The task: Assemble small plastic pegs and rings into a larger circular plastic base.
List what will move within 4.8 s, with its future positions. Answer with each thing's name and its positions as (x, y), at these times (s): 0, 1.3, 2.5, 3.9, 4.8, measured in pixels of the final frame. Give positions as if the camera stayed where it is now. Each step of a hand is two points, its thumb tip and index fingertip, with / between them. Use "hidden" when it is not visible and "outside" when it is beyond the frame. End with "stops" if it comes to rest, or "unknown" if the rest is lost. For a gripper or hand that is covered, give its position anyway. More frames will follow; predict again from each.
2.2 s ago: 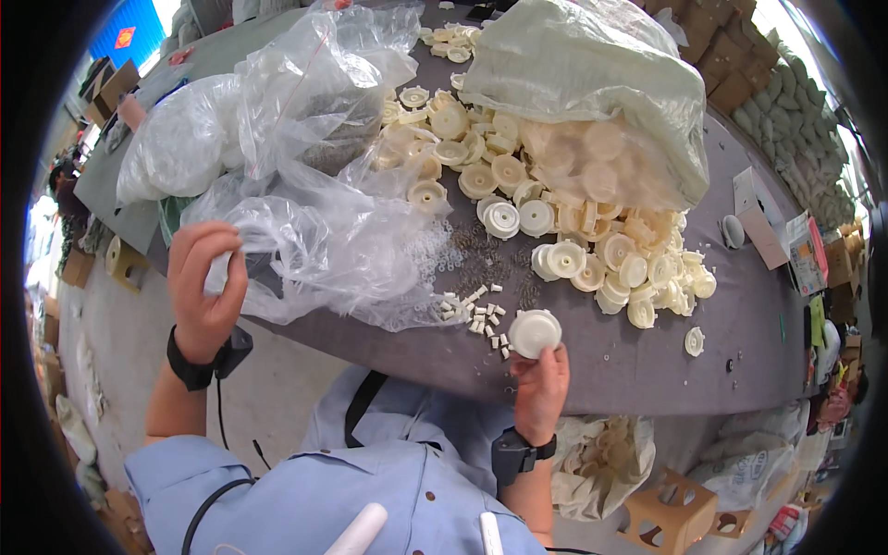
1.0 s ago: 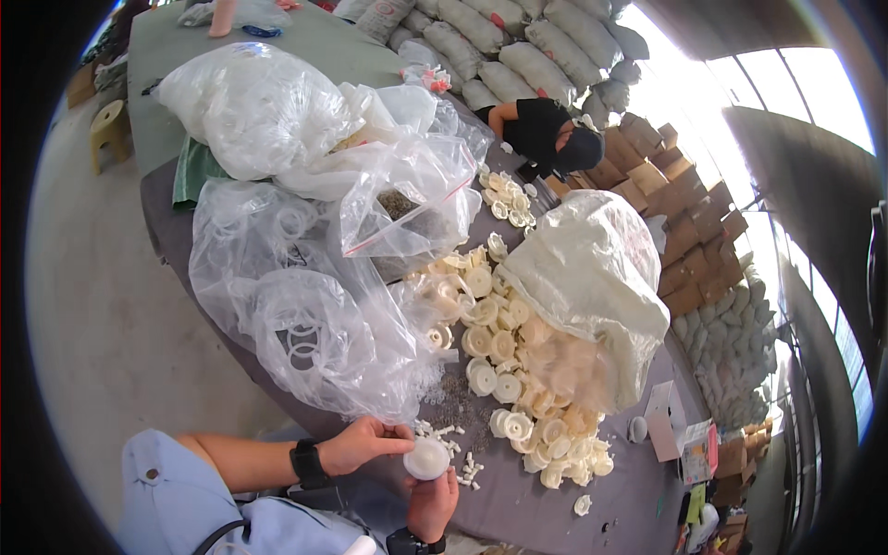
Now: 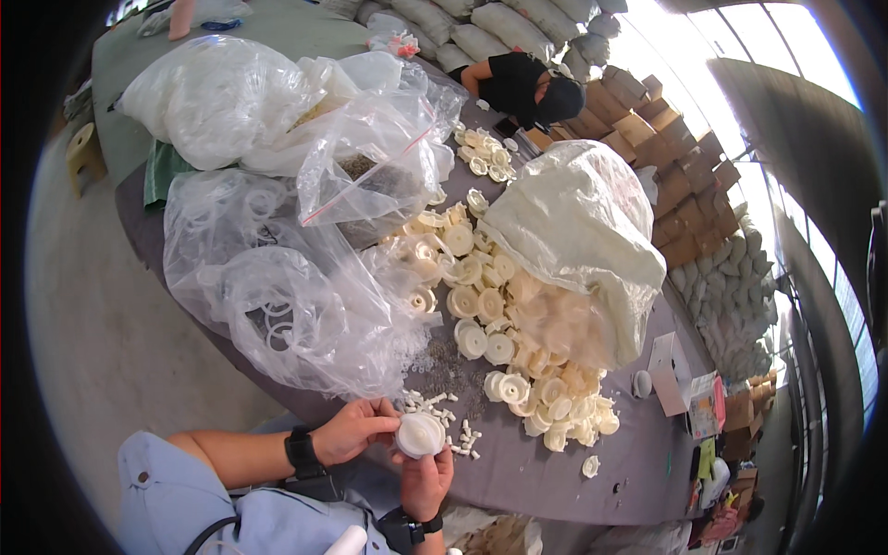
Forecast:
large clear plastic bag of rings: (271, 289) (271, 289) (259, 267) (219, 236) (186, 210)
left hand: (394, 422)/(400, 421) (393, 429)/(400, 427) (278, 319)/(283, 289) (208, 252)/(216, 231) (187, 191)/(196, 172)
right hand: (430, 451)/(426, 431) (467, 552)/outside (487, 470)/(471, 475) (477, 470)/(468, 473) (479, 471)/(468, 473)

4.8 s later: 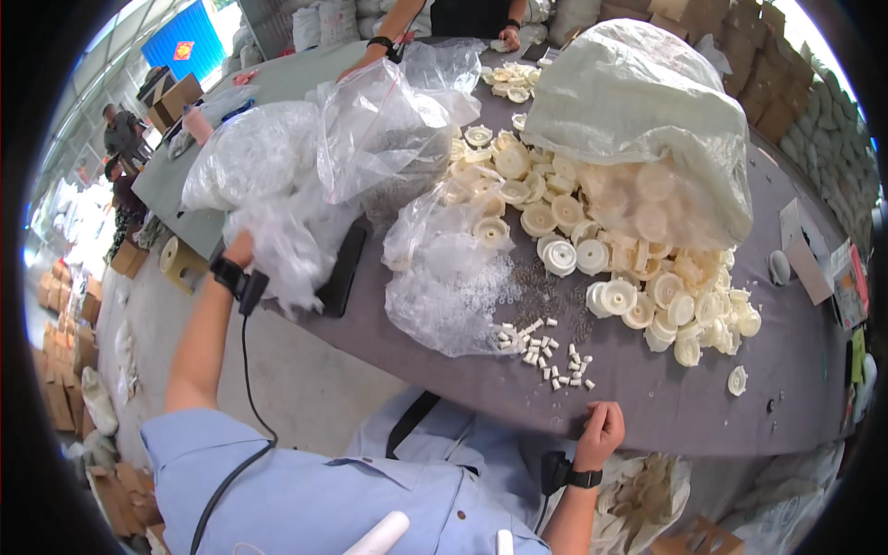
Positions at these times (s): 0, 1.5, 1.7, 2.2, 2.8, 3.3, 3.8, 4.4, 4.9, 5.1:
large clear plastic bag of rings: (284, 246) (275, 175) (275, 156) (280, 127) (323, 126) (271, 125) (322, 155) stops
bunch of translucent plastic rings: hidden hidden hidden hidden hidden (390, 36) (391, 67) (393, 74) (400, 67) (433, 64)
left hand: (274, 229)/(275, 213) (278, 118)/(279, 108) (258, 96)/(259, 87) (279, 28)/(276, 26) outside (405, 46)/(399, 44) (392, 64)/(390, 68) (389, 62)/(378, 64) (385, 63)/(380, 44) (429, 42)/(431, 30)

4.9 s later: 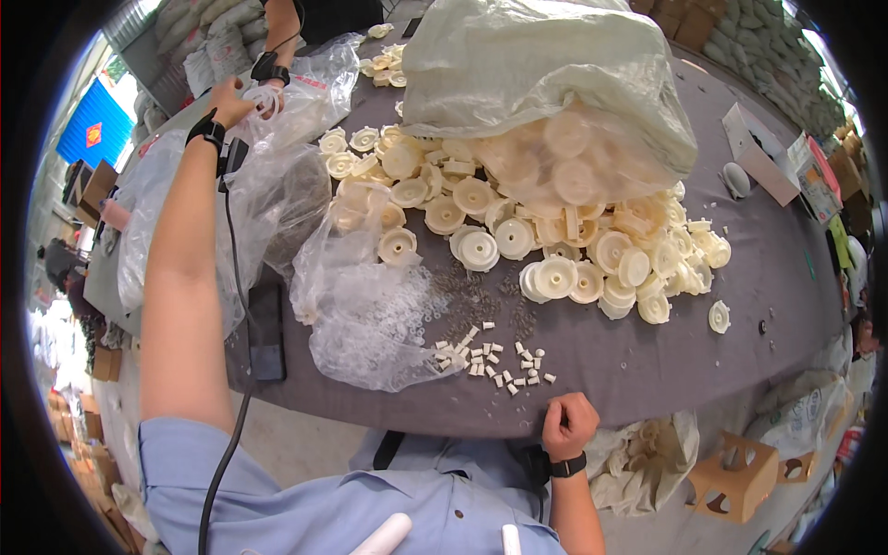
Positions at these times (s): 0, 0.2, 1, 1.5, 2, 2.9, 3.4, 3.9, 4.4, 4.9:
large clear plastic bag of rings: (155, 215) (155, 215) (155, 215) (155, 215) (155, 215) (155, 215) (205, 224) (195, 220) (304, 146) (298, 182)
cream circular plastic base: (653, 308) (653, 308) (653, 308) (657, 311) (613, 328) stops
left hand: (247, 103)/(237, 84) (266, 72)/(267, 57) (438, 438)/(455, 415) (445, 435)/(457, 415) unknown
right hand: (554, 401)/(554, 407) (556, 400)/(555, 406) (666, 345)/(693, 327) (647, 321)/(668, 306) (620, 328)/(633, 306) (621, 302)/(631, 289) (631, 295)/(650, 273) (427, 283)/(441, 224) (383, 233)/(434, 178) (383, 260)/(407, 221)

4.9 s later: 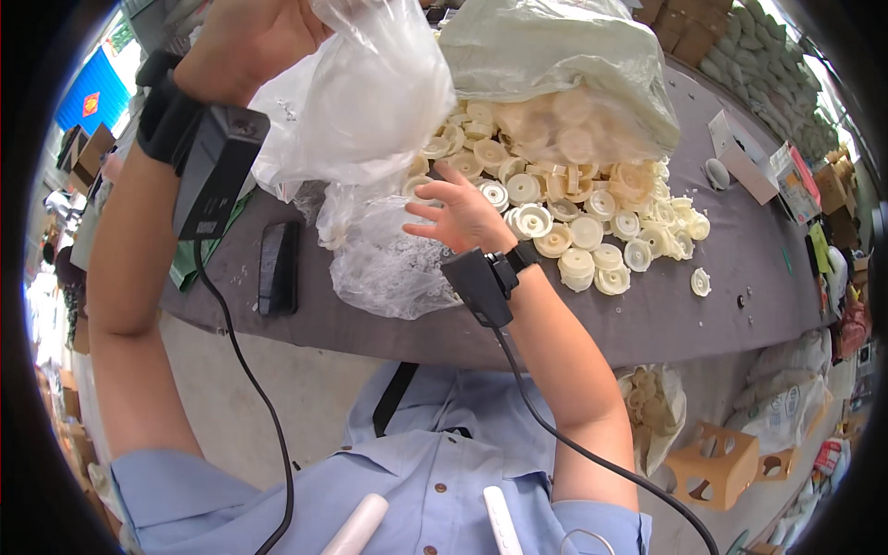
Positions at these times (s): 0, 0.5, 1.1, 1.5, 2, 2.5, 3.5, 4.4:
large clear plastic bag of rings: (368, 100) (381, 108) (413, 123) (410, 129) (406, 99) (425, 81) (449, 80) (448, 77)
left hand: outside outside (354, 27)/(356, 31) (394, 74)/(388, 62) outside outside outside outside
right hand: (422, 183)/(435, 163) (426, 161)/(447, 129) (507, 55)/(501, 71) (483, 42)/(489, 57) (500, 124)/(501, 106) (583, 28)/(589, 36) outside outside

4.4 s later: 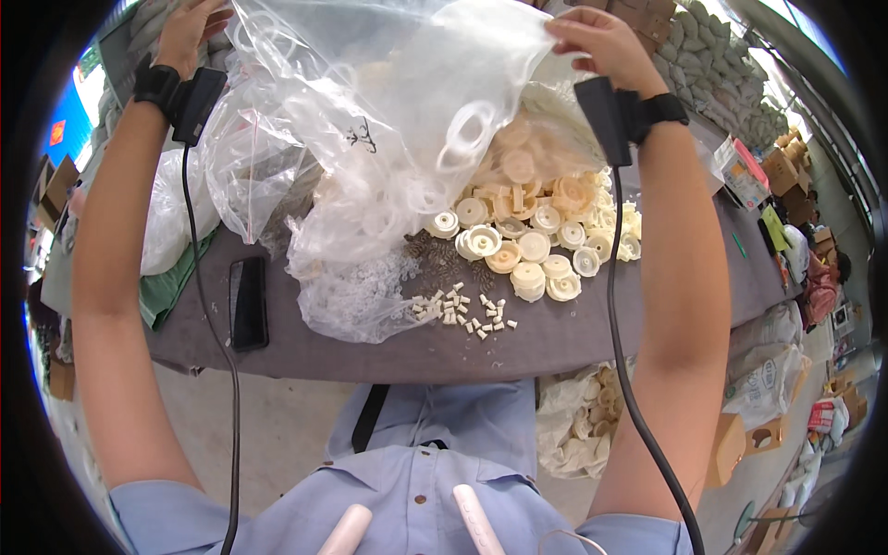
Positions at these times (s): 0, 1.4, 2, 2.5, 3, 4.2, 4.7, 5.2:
large clear plastic bag of rings: (395, 111) (405, 145) (434, 119) (444, 109) (405, 123) (362, 128) (397, 115) (385, 117)
left hand: (215, 2)/outside outside (355, 99)/(348, 96) (406, 150)/(402, 117) (420, 53)/(408, 44) (288, 14)/(290, 12) (302, 1)/outside outside
right hand: (556, 16)/(557, 22) (461, 25)/(481, 18) outside outside outside (450, 90)/(446, 94) (493, 64)/(487, 65) (497, 73)/(488, 81)

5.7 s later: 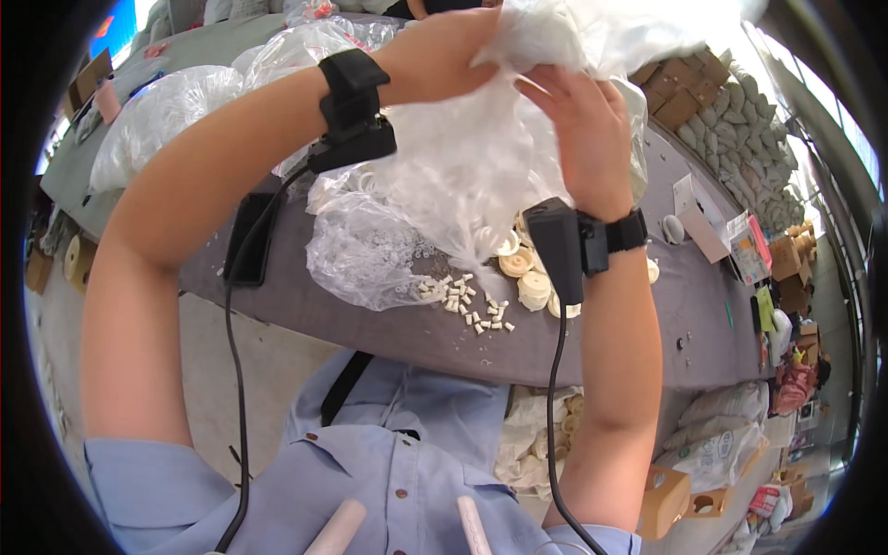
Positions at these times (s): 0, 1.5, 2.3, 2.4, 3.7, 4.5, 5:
large clear plastic bag of rings: (493, 132) (161, 87) (247, 86) (247, 86) hidden hidden hidden
translucent plastic ring: hidden hidden hidden hidden (403, 261) (427, 295) (436, 320)
left hand: (505, 72)/(531, 18) (154, 82)/(140, 63) (328, 179)/(341, 159) (355, 195)/(370, 178) (389, 243)/(393, 242) (405, 300)/(411, 280) (410, 324)/(417, 314)
right hand: (559, 71)/(550, 45) (603, 298)/(590, 294) (530, 338)/(534, 332) (528, 336)/(532, 331) (633, 334)/(647, 325) (543, 277)/(551, 262) (538, 271)/(545, 253)

